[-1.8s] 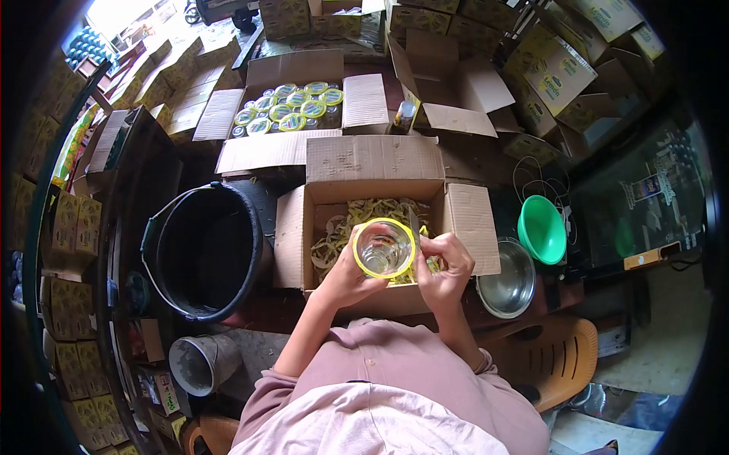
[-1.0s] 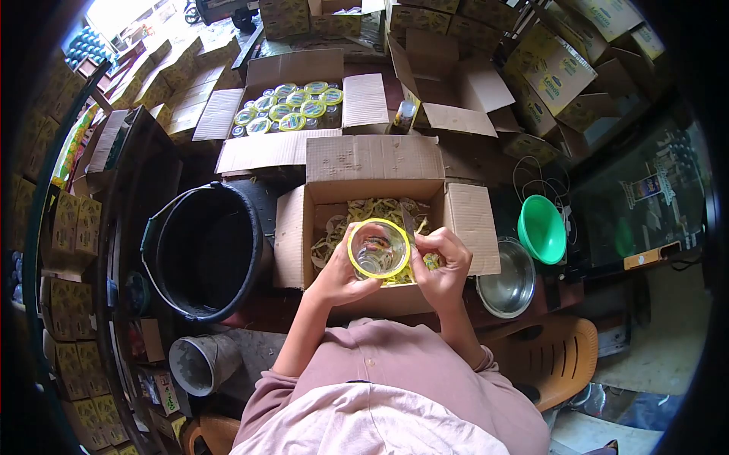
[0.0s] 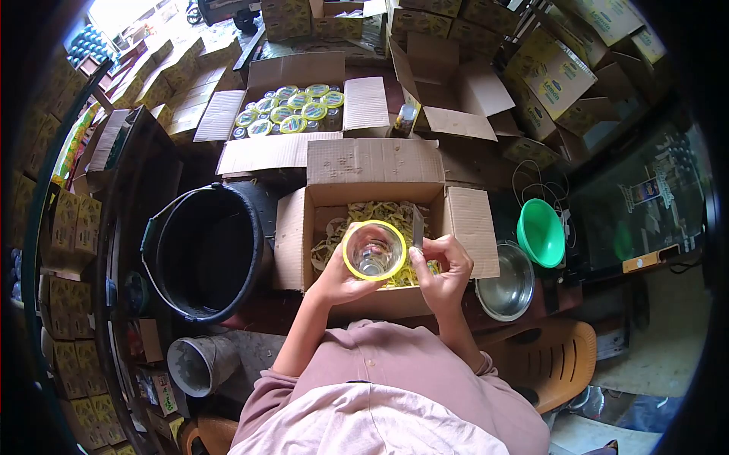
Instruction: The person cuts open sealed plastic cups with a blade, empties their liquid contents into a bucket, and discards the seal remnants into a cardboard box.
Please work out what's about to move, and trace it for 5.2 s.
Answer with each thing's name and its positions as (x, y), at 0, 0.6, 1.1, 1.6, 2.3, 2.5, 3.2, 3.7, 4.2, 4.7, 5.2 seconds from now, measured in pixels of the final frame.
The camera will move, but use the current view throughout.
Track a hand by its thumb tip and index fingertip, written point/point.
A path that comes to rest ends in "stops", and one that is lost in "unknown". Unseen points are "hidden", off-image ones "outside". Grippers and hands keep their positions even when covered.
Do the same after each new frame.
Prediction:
clear plastic cup with yellow rim: (374, 250) (374, 240) (380, 248) (381, 246) (387, 254) (382, 248) (384, 251) (375, 242) (371, 238) (360, 246) (358, 267)
small metal blade: (418, 229) (410, 240) (414, 222) (418, 232) (419, 233) (422, 223) (416, 225) (426, 239) (433, 247) (441, 246) (403, 278)
left hand: (388, 278)/(381, 230) (388, 265)/(370, 222) (388, 275)/(372, 226) (390, 274)/(375, 224) (389, 280)/(381, 230) (392, 276)/(378, 224) (395, 276)/(372, 228) (383, 272)/(363, 222) (379, 264)/(355, 220) (380, 268)/(350, 225) (374, 283)/(338, 258)
right hand: (415, 252)/(420, 247) (405, 259)/(410, 251) (412, 249)/(414, 241) (413, 255)/(417, 246) (416, 252)/(420, 242) (415, 246)/(421, 238) (411, 248)/(417, 240) (426, 253)/(421, 239) (431, 262)/(436, 240) (436, 267)/(444, 254) (398, 290)/(404, 282)

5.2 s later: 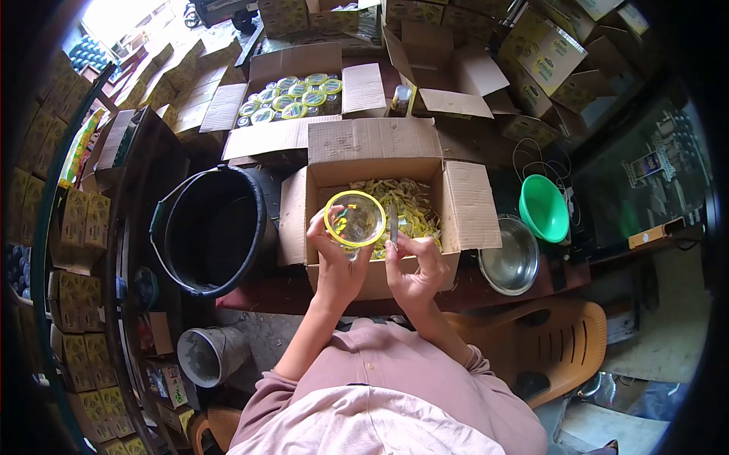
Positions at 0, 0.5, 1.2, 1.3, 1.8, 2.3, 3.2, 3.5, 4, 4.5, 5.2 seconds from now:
clear plastic cup with yellow rim: (353, 223) (367, 232) (351, 236) (350, 235) (347, 233) (222, 214) (277, 134) (409, 68) (402, 98) (402, 104) (402, 97)
small metal blade: (394, 226) (395, 227) (465, 225) (464, 231) (462, 236) (426, 233) (458, 221) stops
left hand: (369, 241)/(332, 213) (376, 248)/(344, 224) (370, 246)/(333, 224) (367, 246)/(332, 225) (339, 230)/(325, 209) (209, 224)/(218, 209) (225, 237)/(231, 220) (229, 242)/(213, 234) (229, 241)/(219, 235) stops
right hand: (392, 244)/(396, 233) (399, 245)/(398, 234) (461, 237)/(475, 221) (460, 242)/(474, 227) (462, 242)/(479, 232) (423, 237)/(431, 221) (293, 139)/(304, 119) (410, 71)/(423, 60) (391, 113)/(401, 104) (396, 119)/(405, 109) (333, 91)/(338, 92)

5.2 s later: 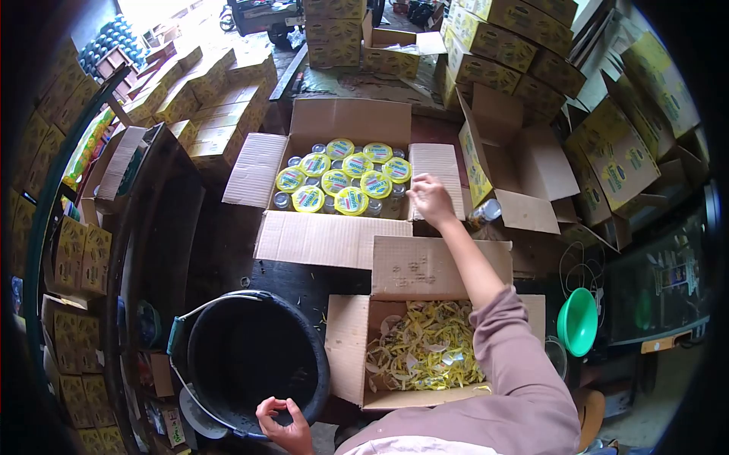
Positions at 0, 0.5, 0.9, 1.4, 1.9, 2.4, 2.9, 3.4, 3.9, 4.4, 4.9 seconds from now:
small metal blade: (525, 396) (525, 396) (525, 396) (525, 396) (512, 372) (525, 371) (261, 434) (249, 417) (250, 425) (247, 423) (263, 413)
plastic cup with yellow Lemon seal: (376, 184) (375, 183) (389, 169) (441, 423) (398, 442) (228, 398) (254, 411) stops
left hand: (288, 402)/(276, 401) (289, 397)/(273, 396) (286, 403)/(271, 401) (410, 437)/(391, 417) (414, 453)/(410, 436) (245, 405)/(229, 388) (276, 417)/(238, 403) (275, 409)/(235, 396) (278, 417)/(242, 397) stops
right hand: (409, 192)/(415, 194) (385, 197)/(363, 175) (398, 183)/(383, 150) (431, 438)/(441, 402) (505, 385)/(513, 386) (518, 387)/(524, 380) (296, 433)/(276, 430) (295, 421)/(264, 420) (300, 426)/(265, 428) (293, 419)/(261, 425) (309, 407)/(279, 414)

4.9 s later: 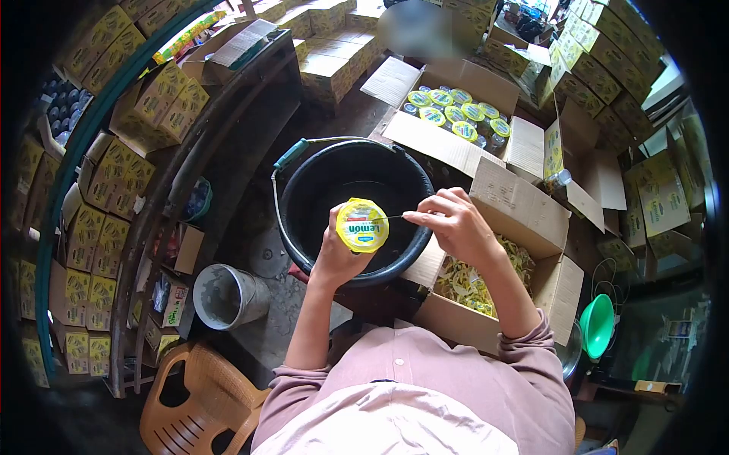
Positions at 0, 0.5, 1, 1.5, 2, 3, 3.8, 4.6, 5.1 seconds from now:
small metal blade: (387, 217) (385, 197) (363, 206) (364, 206) (365, 206) (389, 235) (571, 356) (562, 348) (575, 354)
plastic cup with yellow Lemon seal: (362, 225) (356, 216) (357, 215) (359, 214) (360, 215) (360, 213) (340, 225) (334, 227) (336, 212)
left hand: (382, 243)/(357, 206) (368, 238)/(337, 201) (369, 236)/(339, 201) (369, 236)/(341, 201) (369, 236)/(342, 200) (366, 230)/(343, 199) (347, 232)/(353, 202) (341, 235)/(349, 205) (353, 217)/(364, 203)
right hand: (433, 225)/(409, 218) (419, 222)/(402, 207) (398, 232)/(383, 216) (397, 232)/(382, 216) (392, 233)/(380, 215) (414, 254)/(400, 240) (564, 360)/(572, 359) (560, 352)/(562, 344) (568, 364)/(575, 357)

